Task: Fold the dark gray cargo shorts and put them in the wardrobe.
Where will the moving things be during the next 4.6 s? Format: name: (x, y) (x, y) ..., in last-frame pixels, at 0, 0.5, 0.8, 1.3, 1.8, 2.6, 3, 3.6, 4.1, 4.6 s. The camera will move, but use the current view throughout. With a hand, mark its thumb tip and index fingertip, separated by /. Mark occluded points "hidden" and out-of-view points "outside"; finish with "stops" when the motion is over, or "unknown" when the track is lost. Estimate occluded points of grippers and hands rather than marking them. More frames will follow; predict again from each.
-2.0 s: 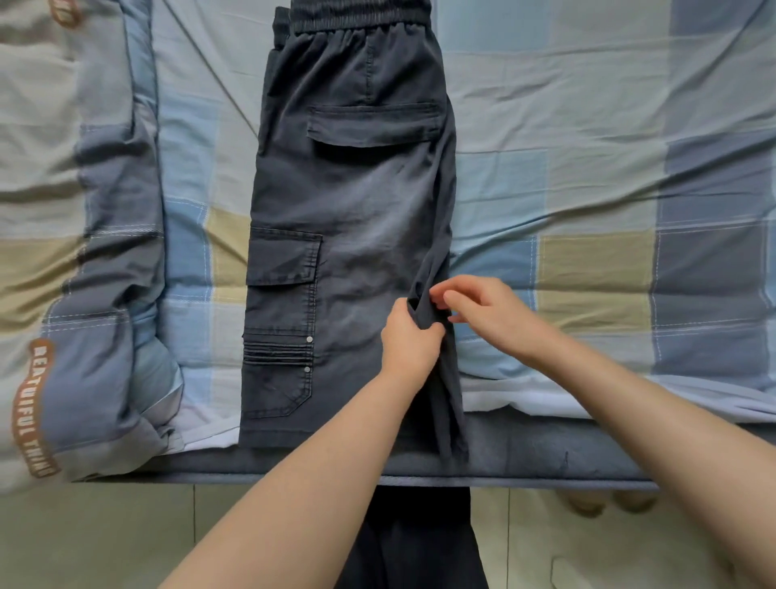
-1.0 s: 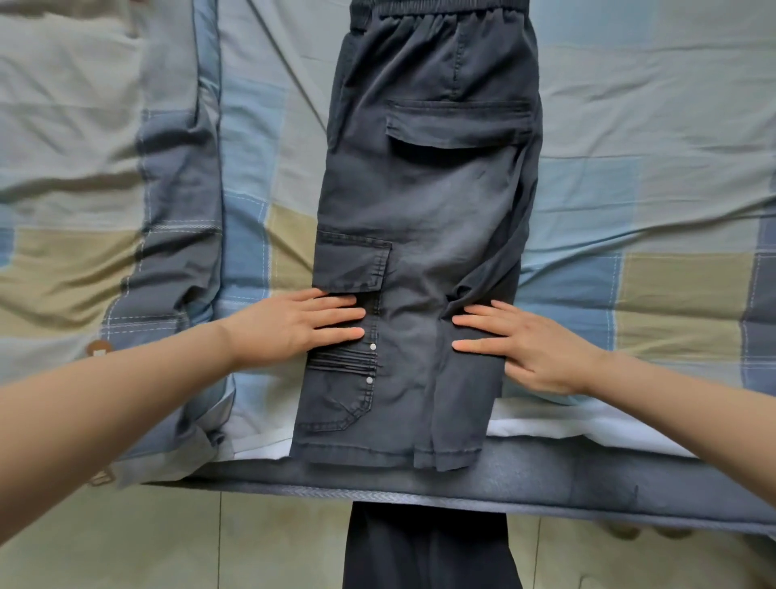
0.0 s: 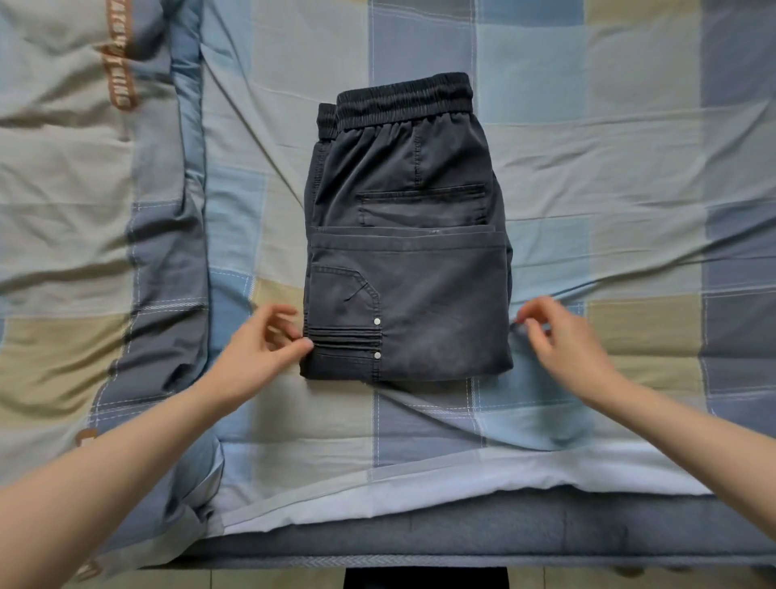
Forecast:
dark gray cargo shorts: (409, 237) (406, 240) (417, 319) (417, 317) (406, 321) outside hidden hidden hidden hidden
left hand: (305, 346)/(300, 322) (320, 285)/(364, 272) (325, 363)/(369, 354) (329, 356)/(337, 350) (327, 326)/(306, 323) (385, 566)/(359, 545) unknown
right hand: (529, 327)/(519, 325) (506, 281)/(457, 277) (523, 355)/(463, 356) (500, 302)/(489, 305) (472, 312)/(509, 275) outside unknown

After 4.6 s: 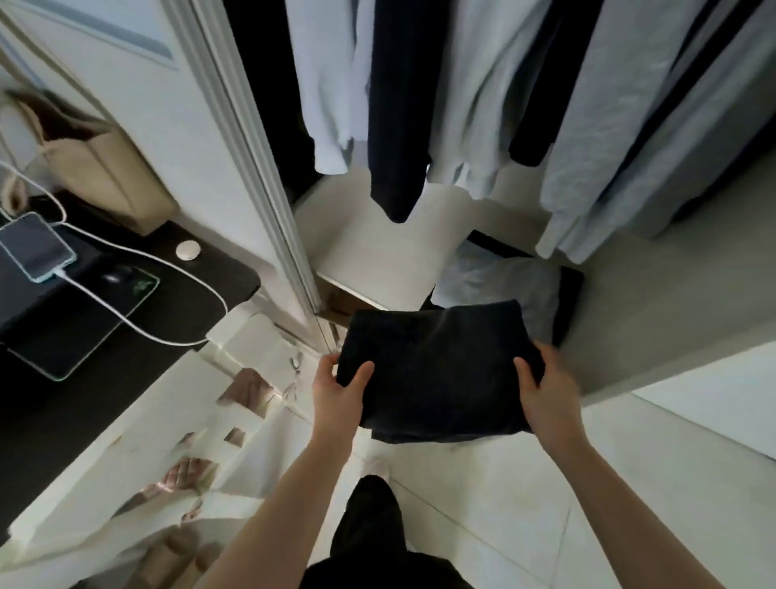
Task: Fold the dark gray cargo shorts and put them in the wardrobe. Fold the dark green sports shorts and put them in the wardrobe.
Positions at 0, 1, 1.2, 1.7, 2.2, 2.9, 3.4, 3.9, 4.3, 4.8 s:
dark gray cargo shorts: (439, 372) (499, 261) (495, 265) (488, 261) (522, 315) hidden hidden hidden hidden hidden
left hand: (367, 359)/(354, 357) (439, 265)/(446, 231) (435, 295)/(438, 258) (428, 297)/(429, 269) (378, 472)/(379, 445) outside unknown
right hand: (521, 356)/(528, 338) (548, 317)/(570, 302) (543, 324)/(565, 290) (519, 332)/(538, 302) (445, 438)/(438, 399) outside unknown

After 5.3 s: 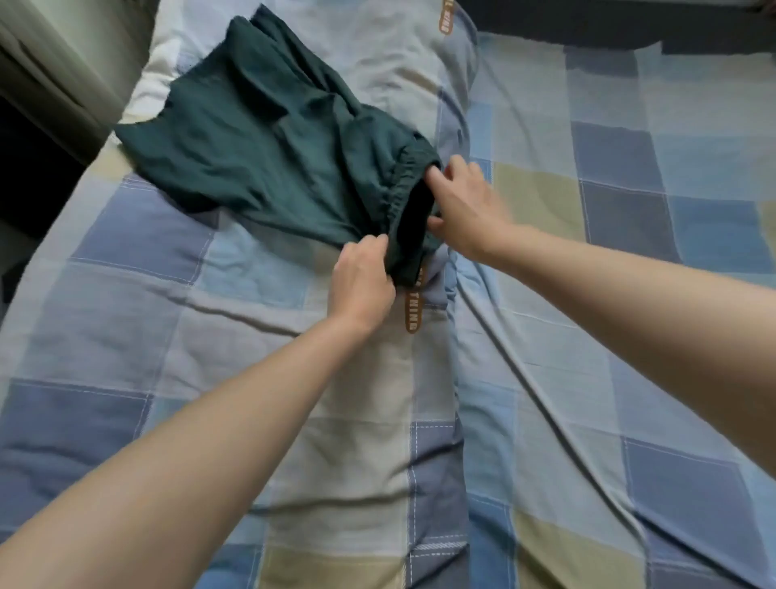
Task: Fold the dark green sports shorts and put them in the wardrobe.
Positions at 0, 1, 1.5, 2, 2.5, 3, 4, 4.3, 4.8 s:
dark green sports shorts: (279, 143) hidden hidden hidden hidden hidden outside outside (769, 538)

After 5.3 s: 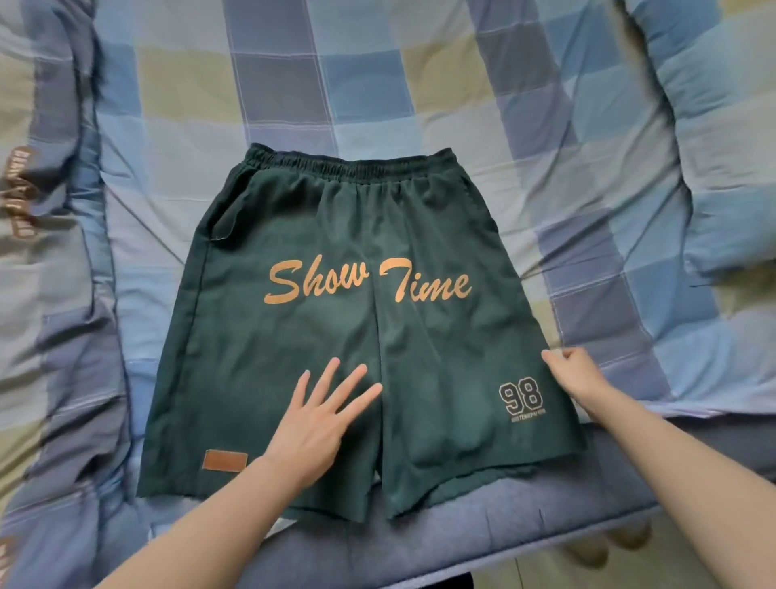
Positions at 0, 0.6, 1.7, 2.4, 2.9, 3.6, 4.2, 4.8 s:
dark green sports shorts: (370, 328) (385, 324) (366, 317) (315, 335) (280, 345) (293, 327) (295, 326) (334, 344)
left hand: (325, 439)/(374, 386) (409, 441)/(398, 392) (517, 404)/(521, 406) (349, 452)/(337, 457) (145, 451)/(160, 461) (172, 443)/(156, 444) (169, 447)/(183, 449) (240, 546)/(225, 517)
right hand: (544, 354)/(551, 367) (602, 412)/(627, 405) (531, 265)/(527, 271) (395, 159)/(408, 163) (230, 165)/(242, 155) (375, 340)/(384, 332) (386, 417)/(378, 410) (485, 419)/(483, 424)

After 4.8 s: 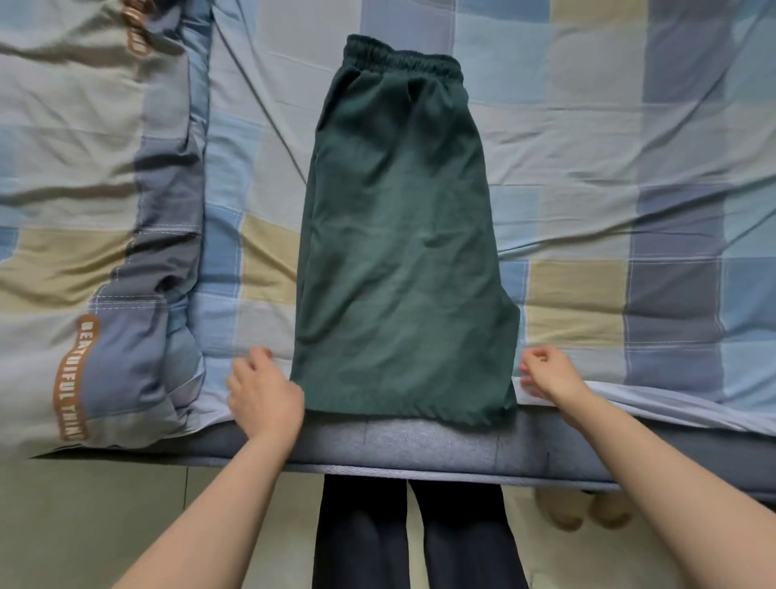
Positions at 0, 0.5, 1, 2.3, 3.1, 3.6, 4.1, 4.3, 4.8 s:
dark green sports shorts: (400, 243) (403, 241) (391, 233) (398, 179) (396, 258) (395, 267) (394, 298) (394, 292) (399, 293)
left hand: (277, 391)/(269, 365) (491, 348)/(473, 308) (449, 345)/(445, 337) (315, 247)/(303, 273) (313, 311)/(363, 310) (310, 321)/(350, 305) (322, 306)/(326, 304) (317, 288)/(320, 278) (338, 292)/(311, 275)
right hand: (525, 357)/(520, 362) (499, 304)/(504, 310) (487, 326)/(442, 312) (467, 252)/(455, 259) (481, 303)/(439, 307) (482, 302)/(443, 291) (464, 297)/(457, 299) (476, 288)/(468, 286) (442, 299)/(476, 258)

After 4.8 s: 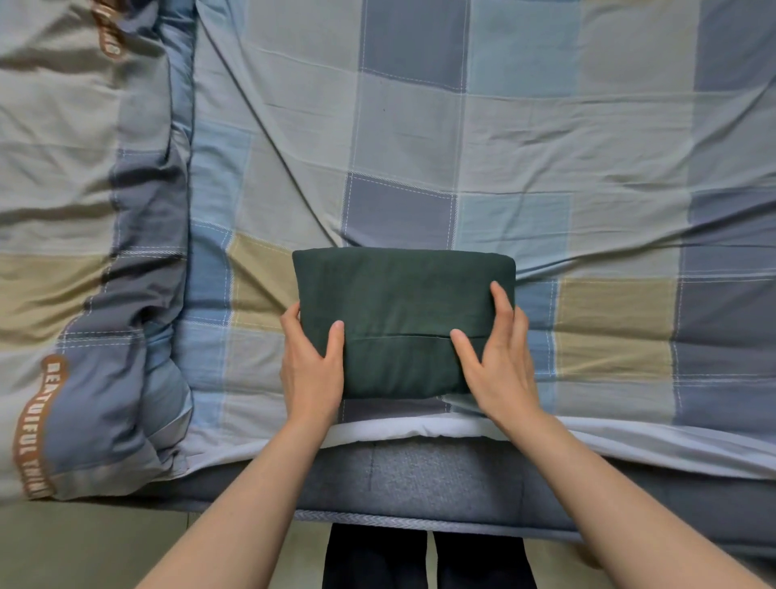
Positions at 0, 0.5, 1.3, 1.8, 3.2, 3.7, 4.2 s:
dark green sports shorts: (406, 322) (424, 365) hidden hidden hidden hidden hidden
left hand: (337, 322)/(306, 302) (320, 356)/(300, 338) unknown
right hand: (456, 329)/(497, 282) (507, 354)/(537, 301) unknown

